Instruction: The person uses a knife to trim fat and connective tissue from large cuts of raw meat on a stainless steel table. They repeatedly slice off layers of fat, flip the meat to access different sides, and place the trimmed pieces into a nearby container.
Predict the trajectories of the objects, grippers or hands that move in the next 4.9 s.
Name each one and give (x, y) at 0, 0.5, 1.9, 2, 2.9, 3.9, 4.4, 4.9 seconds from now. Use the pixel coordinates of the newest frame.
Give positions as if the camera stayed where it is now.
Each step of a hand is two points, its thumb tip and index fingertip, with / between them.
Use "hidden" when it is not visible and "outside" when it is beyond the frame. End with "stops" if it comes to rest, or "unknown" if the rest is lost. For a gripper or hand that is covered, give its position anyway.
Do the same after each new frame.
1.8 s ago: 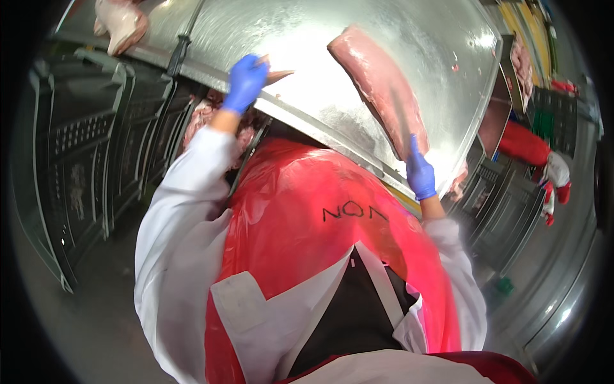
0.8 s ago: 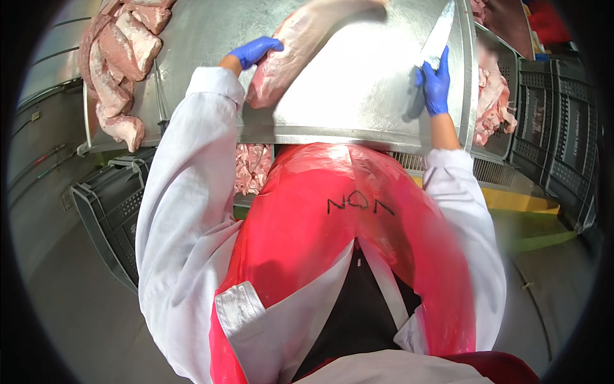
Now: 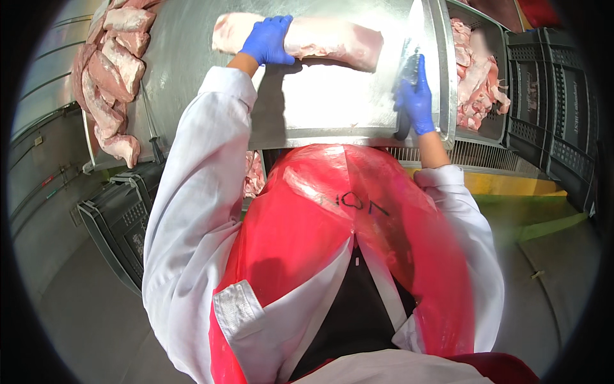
large black-handled knife: (412, 56) (373, 60) (375, 52) (344, 40) (327, 62) (274, 83) (253, 93) (211, 115)
long pork loin: (299, 40) (301, 44) (283, 44) stops
long narrow fat strip: hidden hidden hidden hidden (281, 24) (218, 64) (175, 100) (189, 134)
left hand: (291, 56)/(290, 18) (305, 63)/(286, 37) (322, 31)/(321, 32) (322, 30)/(324, 34) outside/(267, 4) outside (120, 16)/(116, 18) unknown
right hand: (400, 81)/(421, 58) (367, 81)/(378, 58) (372, 69)/(383, 40) (347, 58)/(351, 28) (337, 76)/(324, 53) (280, 91)/(272, 63) (257, 102)/(251, 75) (216, 117)/(204, 95)

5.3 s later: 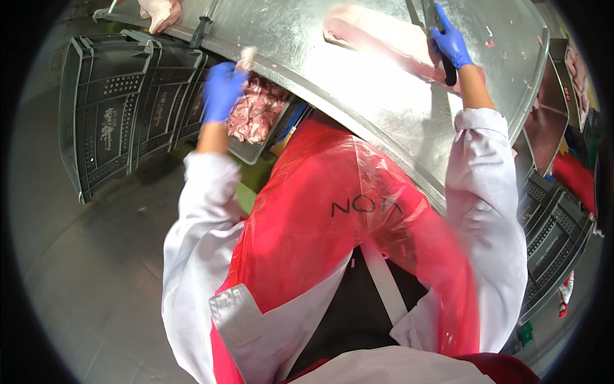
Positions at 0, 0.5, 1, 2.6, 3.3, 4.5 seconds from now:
large black-handled knife: (433, 24) (426, 40) (375, 45) (407, 28) (402, 63) (404, 51)
left hand: (232, 75)/(224, 76) (336, 24)/(332, 29) (331, 29)/(328, 31) (365, 43)/(368, 46) (360, 52)/(363, 55) (359, 33)/(363, 36)
right hand: (423, 26)/(431, 2) (422, 63)/(431, 35) (385, 55)/(373, 38) (419, 47)/(411, 18) (422, 71)/(399, 54) (420, 59)/(400, 40)

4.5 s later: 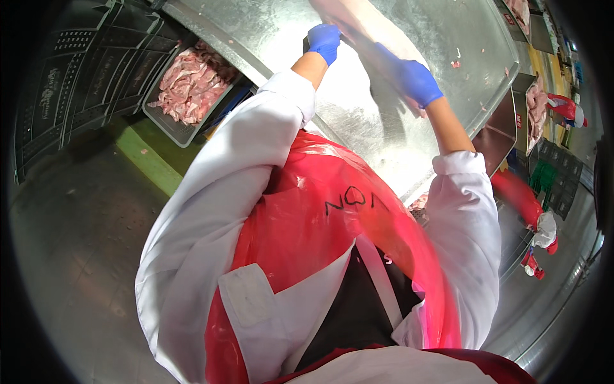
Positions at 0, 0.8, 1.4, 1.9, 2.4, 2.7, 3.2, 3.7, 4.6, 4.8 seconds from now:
large black-handled knife: (376, 56) (388, 72) (423, 113) (434, 119) (423, 80) (408, 68) (415, 105) (440, 126) (401, 114) (405, 110)
long pork loin: (379, 34) (379, 34) (379, 34) (379, 34) (379, 34) (379, 34) (379, 34) (379, 34) (382, 46) (383, 46)
thin meat trimming: hidden (343, 43) (331, 40) (180, 51) hidden hidden hidden hidden hidden hidden
small pink meat sliver: hidden hidden (370, 67) (370, 67) (370, 67) (363, 62) (371, 69) (336, 56) hidden hidden
left hand: (335, 28)/(337, 31) (337, 32)/(337, 33) (317, 36)/(317, 35) (180, 54)/(177, 54) (377, 99)/(383, 86) (379, 88)/(381, 76) (377, 92)/(379, 81) (326, 58)/(334, 61) (365, 34)/(379, 17) (364, 35)/(379, 20)
right hand: (389, 67)/(377, 44) (413, 94)/(392, 71) (447, 143)/(430, 116) (441, 146)/(441, 126) (431, 107)/(430, 86) (421, 96)/(416, 72) (436, 128)/(421, 105) (426, 142)/(446, 129) (393, 112)/(418, 112) (406, 106)/(428, 107)

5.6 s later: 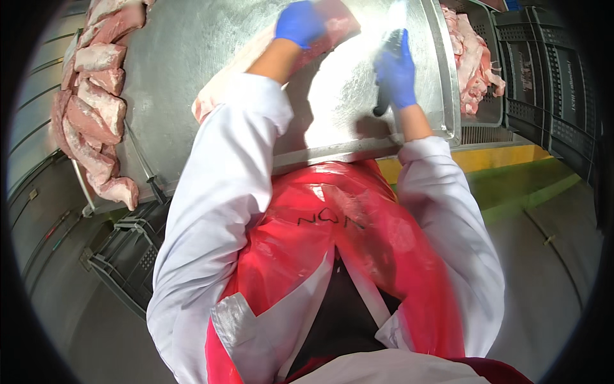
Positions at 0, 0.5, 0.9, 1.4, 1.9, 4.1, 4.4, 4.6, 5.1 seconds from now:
large black-handled knife: (393, 40) (330, 60) (322, 57) (311, 81) (296, 69) (211, 166) (277, 143) (427, 142) (357, 108)
long pork loin: (273, 53) (258, 64) stops
long wide fat strip: hidden (308, 16) (304, 29) (281, 43) hidden hidden hidden (312, 50) (326, 86)
left hand: (329, 19)/(317, 19) (307, 17)/(299, 24) (304, 8)/(305, 14) outside outside unknown
right hand: (381, 54)/(400, 33) (335, 71)/(334, 39) (322, 61)/(318, 33) (312, 90)/(305, 58) (300, 90)/(290, 60) (233, 175)/(201, 153) (319, 158)/(295, 140) (450, 167)/(437, 142) (389, 129)/(377, 108)

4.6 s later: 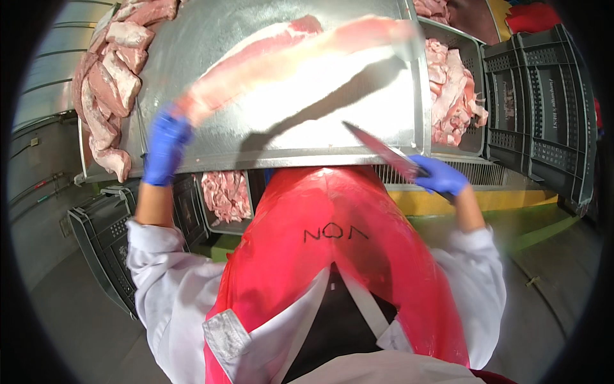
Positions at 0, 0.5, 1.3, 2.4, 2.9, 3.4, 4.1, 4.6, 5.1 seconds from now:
large black-handled knife: (395, 157) (331, 118) (336, 108) (335, 89) (386, 75) (383, 98) (460, 145) (471, 186) (430, 102)
long wide fat strip: (293, 60) (308, 99) (300, 114) (322, 117) (238, 124) (262, 117) hidden hidden hidden
small meat scraps: hidden hidden hidden hidden (366, 52) (360, 52) (360, 52) (376, 66) hidden
left hand: (185, 116)/(186, 107) (291, 122)/(286, 112) (314, 125)/(313, 120) (317, 142)/(318, 139) (217, 143)/(215, 138) (269, 112)/(263, 106) unknown
right hand: (417, 182)/(406, 158) (358, 140)/(349, 120) (350, 126)/(340, 108) (343, 100)/(338, 83) (393, 89)/(388, 73) (402, 104)/(383, 112) (463, 165)/(449, 159) (465, 208)/(459, 195) (422, 130)/(426, 117)

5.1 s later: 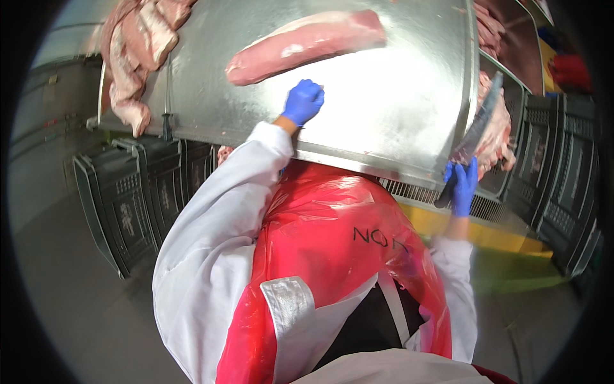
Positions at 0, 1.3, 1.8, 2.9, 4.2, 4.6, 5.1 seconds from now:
large black-handled knife: (472, 139) (335, 52) (361, 112) (272, 86) (245, 96) (393, 23) (374, 38)
small white fat scrap: hidden (302, 53) (306, 65) hidden hidden hidden hidden
left hand: (323, 92)/(320, 92) (192, 148)/(183, 151) (249, 85)/(239, 77) (203, 150)/(193, 147) (216, 88)/(218, 89) (197, 152)/(193, 147) (289, 58)/(284, 44)
right hand: (458, 163)/(465, 151) (353, 59)/(336, 42) (384, 134)/(376, 109) (281, 92)/(274, 71) (250, 103)/(251, 85) (390, 31)/(400, 14) (368, 47)/(378, 31)

